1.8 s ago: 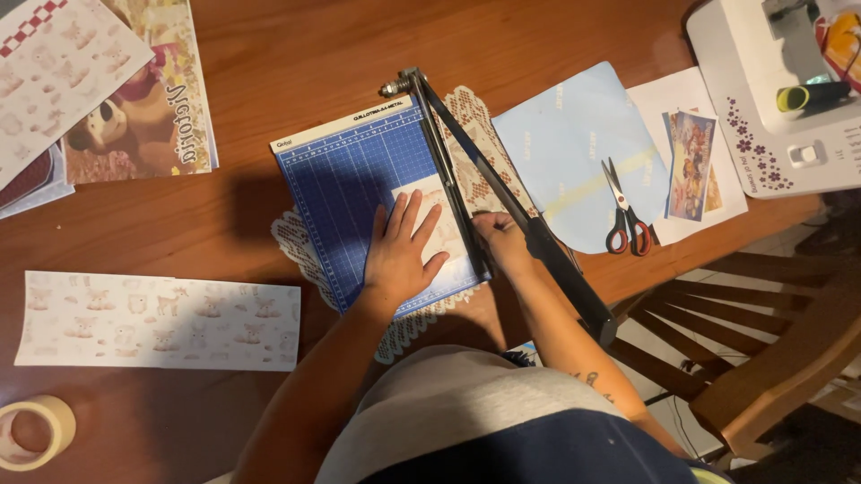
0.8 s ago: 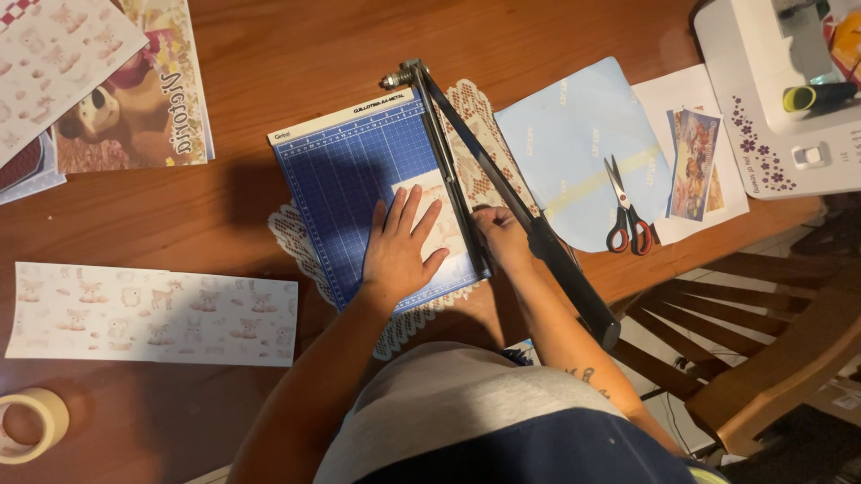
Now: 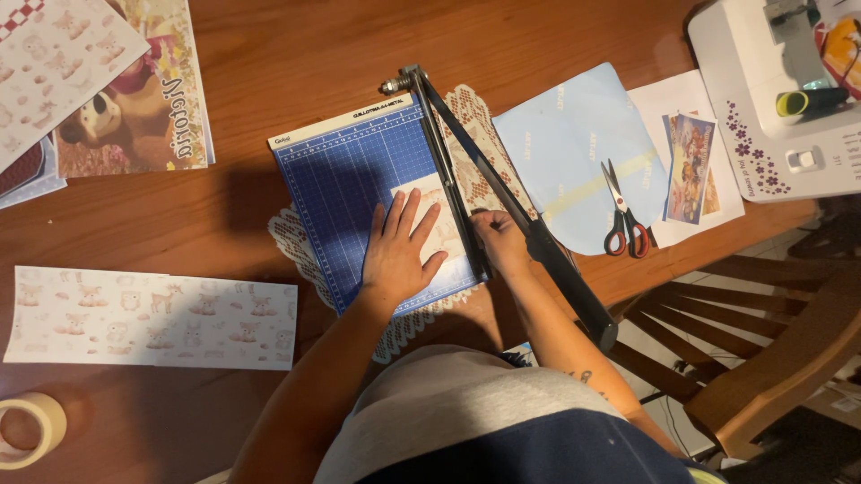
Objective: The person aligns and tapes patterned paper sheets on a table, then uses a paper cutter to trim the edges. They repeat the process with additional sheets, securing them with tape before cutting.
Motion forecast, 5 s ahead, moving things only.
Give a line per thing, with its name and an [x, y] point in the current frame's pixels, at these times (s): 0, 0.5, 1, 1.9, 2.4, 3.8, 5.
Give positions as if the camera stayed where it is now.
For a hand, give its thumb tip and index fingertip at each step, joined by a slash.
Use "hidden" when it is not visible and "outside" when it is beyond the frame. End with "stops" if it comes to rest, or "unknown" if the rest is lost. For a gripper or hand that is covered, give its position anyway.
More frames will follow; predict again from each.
small patterned paper piece: [435, 234] [434, 234] [433, 235] [436, 229] [442, 226] [426, 182] [373, 224]
long patterned paper strip with blue back: [153, 319] [153, 319] [153, 319] [153, 319] [153, 319] [153, 319] [134, 333]
roll of masking tape: [24, 430] [24, 430] [24, 430] [24, 430] [24, 430] [24, 430] outside
paper cutter's black blade arm: [521, 218] [521, 218] [521, 218] [510, 251] [497, 113] stops
left hand: [447, 253]/[438, 204] [447, 253]/[438, 204] [446, 253]/[438, 205] [446, 253]/[439, 206] [449, 251]/[441, 203] [460, 206]/[432, 160] [13, 445]/[24, 434]
right hand: [475, 221]/[473, 221] [476, 221]/[473, 219] [508, 232]/[519, 235] [550, 321]/[546, 308] [459, 216]/[451, 189] [528, 205]/[558, 169] [277, 283]/[280, 271]

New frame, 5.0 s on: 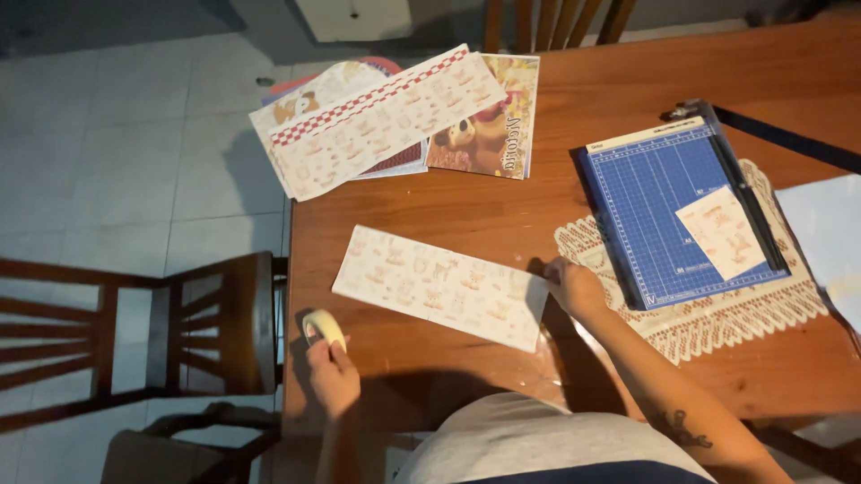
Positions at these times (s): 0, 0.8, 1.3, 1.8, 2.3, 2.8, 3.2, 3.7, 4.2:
long patterned paper strip with blue back: [441, 286] [432, 328] [429, 326] stops
roll of masking tape: [324, 333] [407, 320] [480, 319] [522, 325] [534, 335] stops
left hand: [335, 345]/[337, 340] [412, 350]/[429, 347] [495, 363]/[487, 345] [522, 360]/[528, 360] [526, 364]/[540, 365] [522, 364]/[536, 369] stops
right hand: [546, 283]/[550, 274] [540, 370]/[527, 361] [528, 334]/[522, 330] [558, 362]/[561, 339] [597, 387]/[578, 368] [612, 393]/[581, 373] [608, 389]/[578, 373] [584, 384]/[584, 366] [598, 384]/[585, 368]

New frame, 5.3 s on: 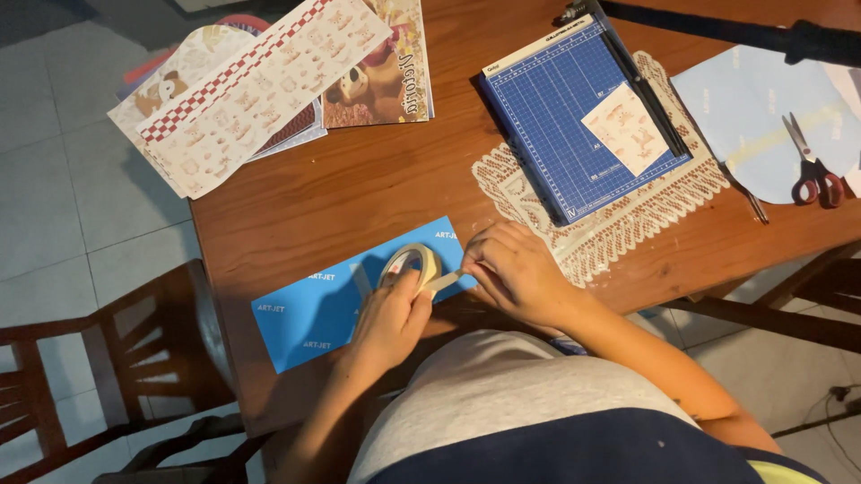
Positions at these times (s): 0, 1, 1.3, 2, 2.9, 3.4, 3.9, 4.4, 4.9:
roll of masking tape: [410, 273] [415, 237] [410, 231] [305, 196] stops
short piece of masking tape: [443, 281] [457, 264] [455, 255] [541, 216] [460, 242] stops
left hand: [426, 292]/[424, 287] [423, 256]/[421, 253] [417, 247]/[423, 234] [368, 199]/[352, 175] [446, 219]/[438, 219] [447, 220]/[438, 220] [448, 220]/[438, 221] [447, 218]/[437, 215] [448, 236]/[453, 217]
right hand: [460, 267]/[468, 264] [494, 267]/[500, 266] [487, 259]/[492, 263] [568, 236]/[577, 234] [468, 261]/[472, 266] [469, 260]/[471, 267] [469, 263]/[471, 268] [470, 265]/[489, 266] [473, 291]/[466, 257]

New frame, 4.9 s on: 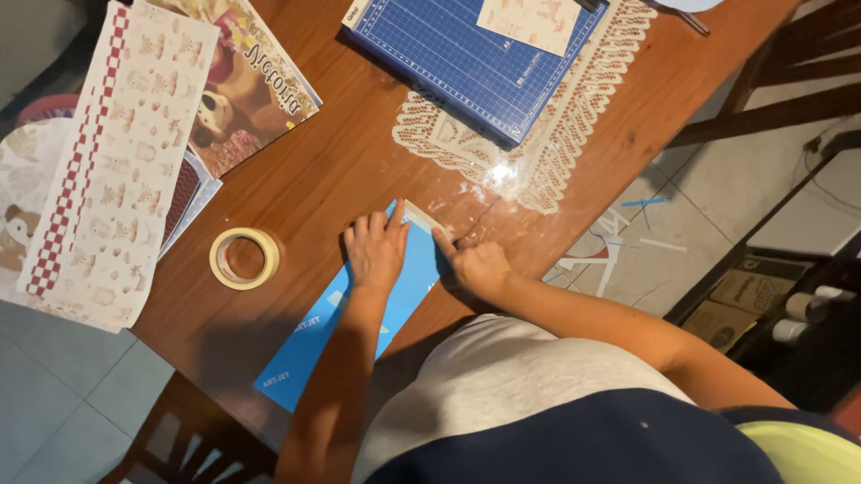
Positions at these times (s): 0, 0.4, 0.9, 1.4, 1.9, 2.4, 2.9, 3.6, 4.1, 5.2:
small patterned paper piece: [530, 17] [530, 17] [530, 17] [530, 17] [530, 17] [530, 17] [530, 17] [530, 17] [519, 71] [542, 82]
long patterned paper strip with blue back: [346, 309] [347, 312] [353, 314] [359, 317] [357, 319] [354, 314] [369, 329] [344, 337] [350, 326] [400, 214]
short piece of masking tape: [422, 219] [427, 220] [427, 220] [427, 220] [415, 219] [406, 218] [419, 225] [445, 239] stops
left hand: [408, 222]/[402, 201] [407, 261]/[383, 229] [429, 297]/[401, 262] [426, 295]/[419, 278] [426, 288]/[423, 286] [380, 369]/[340, 328] [286, 382]/[274, 356] [403, 331]/[390, 307] [406, 314]/[389, 294] [465, 261]/[465, 238]
right hand: [460, 256]/[436, 229] [461, 273]/[467, 257] [454, 264]/[459, 239] [453, 263]/[460, 236] [442, 271]/[428, 245] [426, 225]/[424, 223] [419, 218]/[412, 198] [472, 117]/[476, 95] [535, 143]/[530, 79] [576, 86]/[587, 78]

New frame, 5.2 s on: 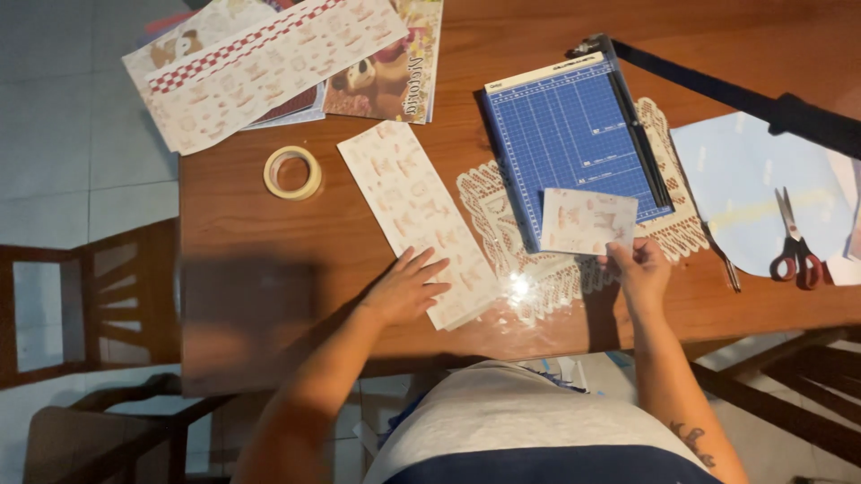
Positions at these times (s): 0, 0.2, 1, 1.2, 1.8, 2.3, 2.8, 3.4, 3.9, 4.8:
small patterned paper piece: [588, 223] [579, 240] [457, 291] [452, 308] [448, 319] [449, 314] [444, 305] stops
long patterned paper strip with blue back: [418, 222] [411, 209] [404, 176] stops
left hand: [436, 304]/[450, 287] [418, 283]/[438, 268] [427, 290]/[420, 284] [420, 303]/[417, 295] [412, 301]/[414, 300] [415, 300]/[412, 298] [409, 285]/[400, 294] stops
right hand: [611, 245]/[623, 245] [605, 260]/[613, 261] [485, 301]/[490, 296] [485, 287]/[488, 282] [475, 295]/[477, 296] [475, 285]/[477, 288] [465, 272]/[474, 278] stops

